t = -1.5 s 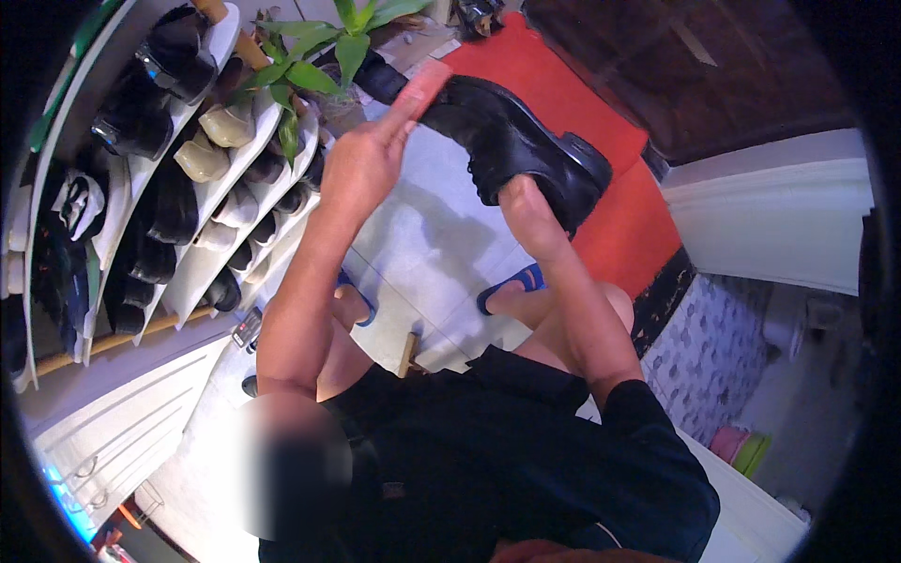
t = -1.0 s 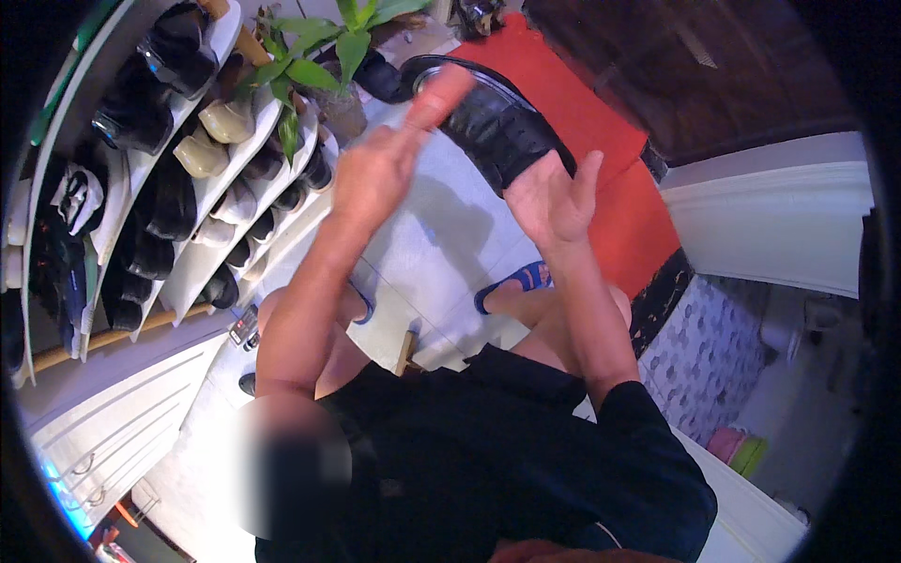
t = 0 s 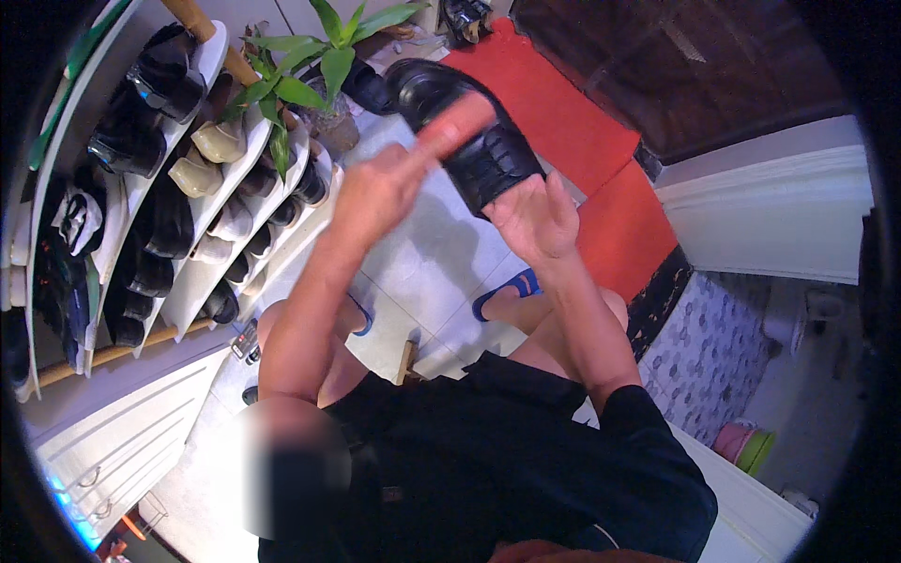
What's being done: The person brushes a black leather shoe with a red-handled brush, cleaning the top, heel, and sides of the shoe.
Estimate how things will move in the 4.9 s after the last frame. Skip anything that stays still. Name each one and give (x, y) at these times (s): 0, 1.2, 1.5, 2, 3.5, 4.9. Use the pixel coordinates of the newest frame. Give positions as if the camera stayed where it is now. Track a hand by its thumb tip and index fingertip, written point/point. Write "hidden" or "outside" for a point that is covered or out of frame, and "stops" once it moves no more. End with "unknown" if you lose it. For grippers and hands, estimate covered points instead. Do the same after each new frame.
black leather shoe: (472, 141) (595, 92) (560, 132) (509, 140) (497, 151) (515, 174)
red-handled shoe brush: (448, 131) (396, 108) (472, 167) (478, 181) (378, 128) (412, 124)
left hand: (426, 166)/(440, 136) (385, 148)/(390, 111) (430, 195)/(468, 174) (421, 186)/(460, 165) (364, 135)/(380, 111) (414, 168)/(424, 136)
right hand: (562, 167)/(491, 138) (624, 130)/(611, 99) (592, 142)/(571, 120) (538, 174)/(500, 157) (487, 187)/(475, 170) (473, 195)/(474, 169)

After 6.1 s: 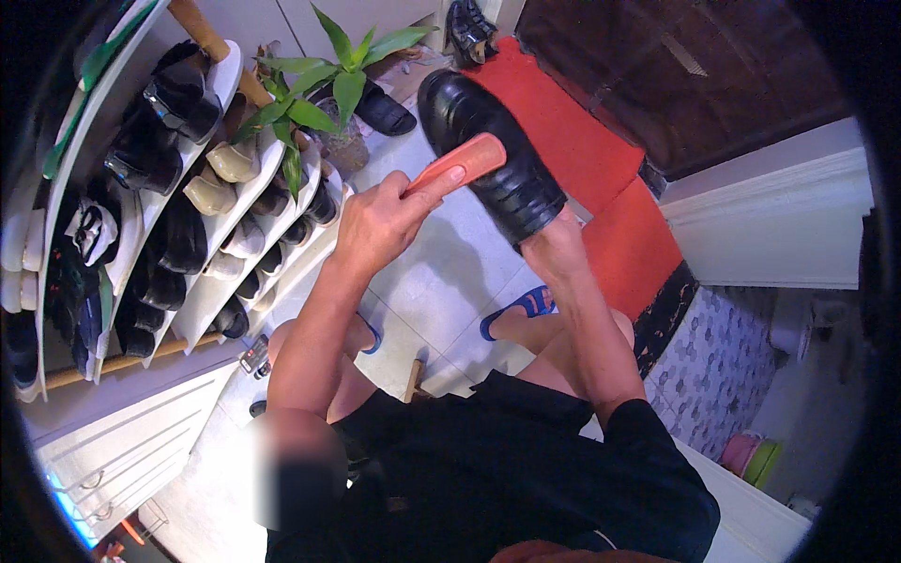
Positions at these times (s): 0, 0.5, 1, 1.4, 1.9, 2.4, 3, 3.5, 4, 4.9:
black leather shoe: (500, 158) (483, 178) (495, 180) (499, 187) (503, 173) (490, 181) (515, 156) (558, 168) (546, 172) (506, 185)
red-handled shoe brush: (459, 166) (460, 143) (454, 146) (451, 161) (472, 164) (518, 212) (466, 158) (497, 214) (454, 180) (433, 159)
left hand: (424, 202)/(454, 175) (450, 197)/(468, 159) (423, 188)/(449, 156) (416, 190)/(444, 165) (440, 200)/(461, 169) (484, 245)/(508, 222) (443, 202)/(467, 171) (469, 243)/(495, 221) (455, 190)/(464, 193) (420, 180)/(425, 153)
right hand: (522, 197)/(512, 165) (477, 224)/(476, 196) (539, 206)/(510, 177) (539, 216)/(503, 190) (492, 205)/(501, 175) (482, 239)/(482, 215) (539, 185)/(517, 156) (592, 172)/(570, 152) (586, 172)/(566, 149) (492, 253)/(502, 180)

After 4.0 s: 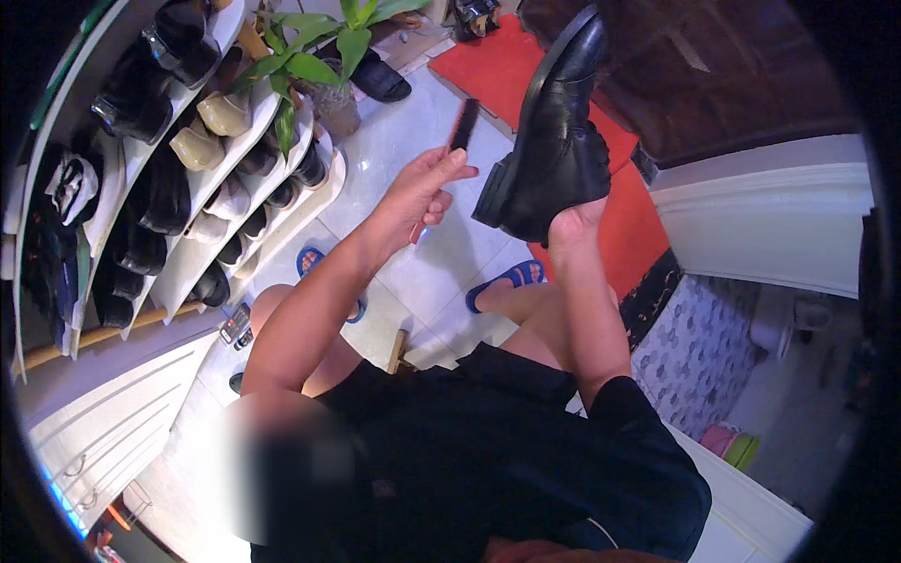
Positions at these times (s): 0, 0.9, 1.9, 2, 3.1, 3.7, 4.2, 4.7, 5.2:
black leather shoe: (552, 141) (512, 150) (524, 144) (533, 141) (513, 135) (510, 127) (519, 139) (536, 146) (515, 181)
red-handled shoe brush: (458, 141) (440, 116) (472, 178) (477, 179) (519, 189) (533, 177) (545, 194) (443, 137) (475, 207)
left hand: (459, 149)/(465, 156) (425, 136)/(430, 111) (438, 205)/(462, 173) (445, 205)/(466, 169) (477, 213)/(506, 174) (473, 194)/(505, 157) (495, 217)/(528, 180) (435, 186)/(450, 145) (405, 187)/(475, 198)
right hand: (592, 145)/(574, 120) (494, 217)/(506, 145) (493, 198)/(510, 144) (491, 194)/(509, 145) (516, 150)/(529, 131) (538, 146)/(513, 125) (570, 147)/(528, 121) (608, 148)/(545, 111) (567, 174)/(485, 161)

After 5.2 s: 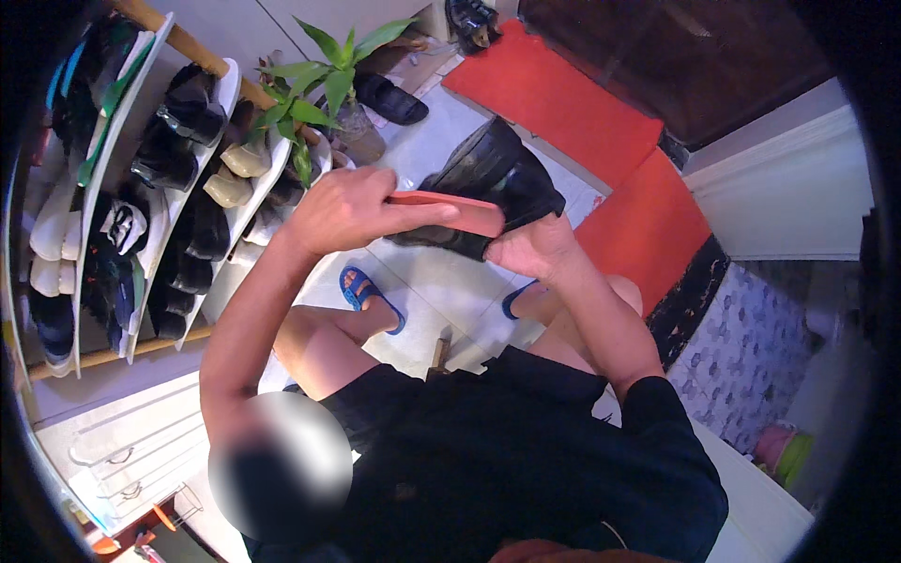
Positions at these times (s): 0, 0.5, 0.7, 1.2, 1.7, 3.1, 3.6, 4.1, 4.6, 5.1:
black leather shoe: (486, 183) (499, 182) (472, 203) (493, 168) (470, 191) (504, 167) (503, 156) (500, 168) (511, 161) (498, 174)
red-handled shoe brush: (453, 213) (442, 218) (463, 182) (430, 202) (444, 161) (435, 214) (441, 187) (440, 198) (406, 183) (443, 210)
left hand: (391, 204)/(448, 204) (392, 215)/(446, 218) (391, 197)/(452, 195) (394, 223)/(436, 199) (407, 205)/(441, 170) (402, 246)/(425, 212) (444, 233)/(443, 189) (446, 231)/(439, 193) (426, 207)/(409, 177) (413, 237)/(445, 210)
right hand: (533, 167)/(459, 169) (526, 176)/(451, 168) (513, 172)/(448, 170) (470, 217)/(481, 157) (472, 249)/(477, 181) (481, 229)/(487, 181) (487, 194)/(501, 171) (558, 149)/(503, 135) (586, 143)/(527, 118) (549, 153)/(489, 142)

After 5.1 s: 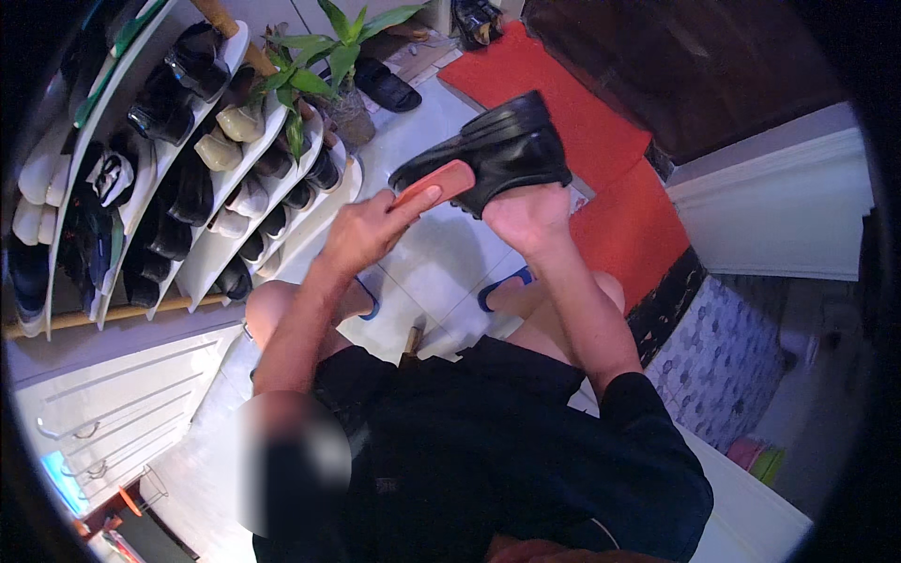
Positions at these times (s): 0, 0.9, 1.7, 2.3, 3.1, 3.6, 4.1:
black leather shoe: (493, 155) (459, 175) (508, 140) (500, 145) (510, 144) (500, 150) (496, 144)
red-handled shoe brush: (434, 187) (437, 117) (475, 179) (500, 165) (405, 161) (431, 199) (433, 194)
left hand: (400, 213)/(436, 187) (409, 161)/(442, 126) (461, 207)/(468, 171) (488, 202)/(500, 162) (415, 186)/(407, 162) (434, 180)/(426, 196) (430, 180)/(432, 192)
right hand: (544, 139)/(487, 124) (468, 177)/(457, 151) (471, 186)/(485, 160) (556, 135)/(520, 117) (578, 133)/(534, 105) (575, 150)/(520, 116) (577, 146)/(507, 111)

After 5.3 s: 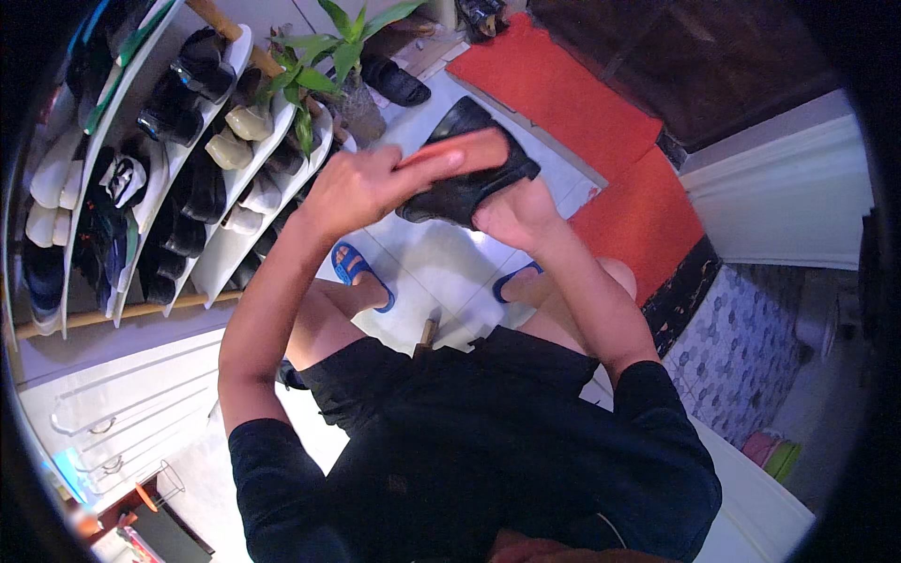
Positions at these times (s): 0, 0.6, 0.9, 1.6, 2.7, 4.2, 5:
black leather shoe: (467, 166) (454, 201) (449, 187) (465, 213) (435, 165) (399, 178) (399, 178)
red-handled shoe brush: (458, 155) (443, 112) (444, 141) (358, 130) (355, 154) (210, 397) (324, 358)
left hand: (412, 185)/(456, 161) (428, 134)/(444, 114) (431, 163)/(436, 150) (353, 152)/(358, 139) (346, 180)/(357, 154) (215, 401)/(231, 405) (330, 367)/(332, 370)
right hand: (500, 136)/(441, 139) (470, 243)/(461, 214) (475, 260)/(469, 239) (479, 254)/(478, 248) (444, 170)/(442, 178) (458, 226)/(457, 228) (477, 235)/(475, 234)

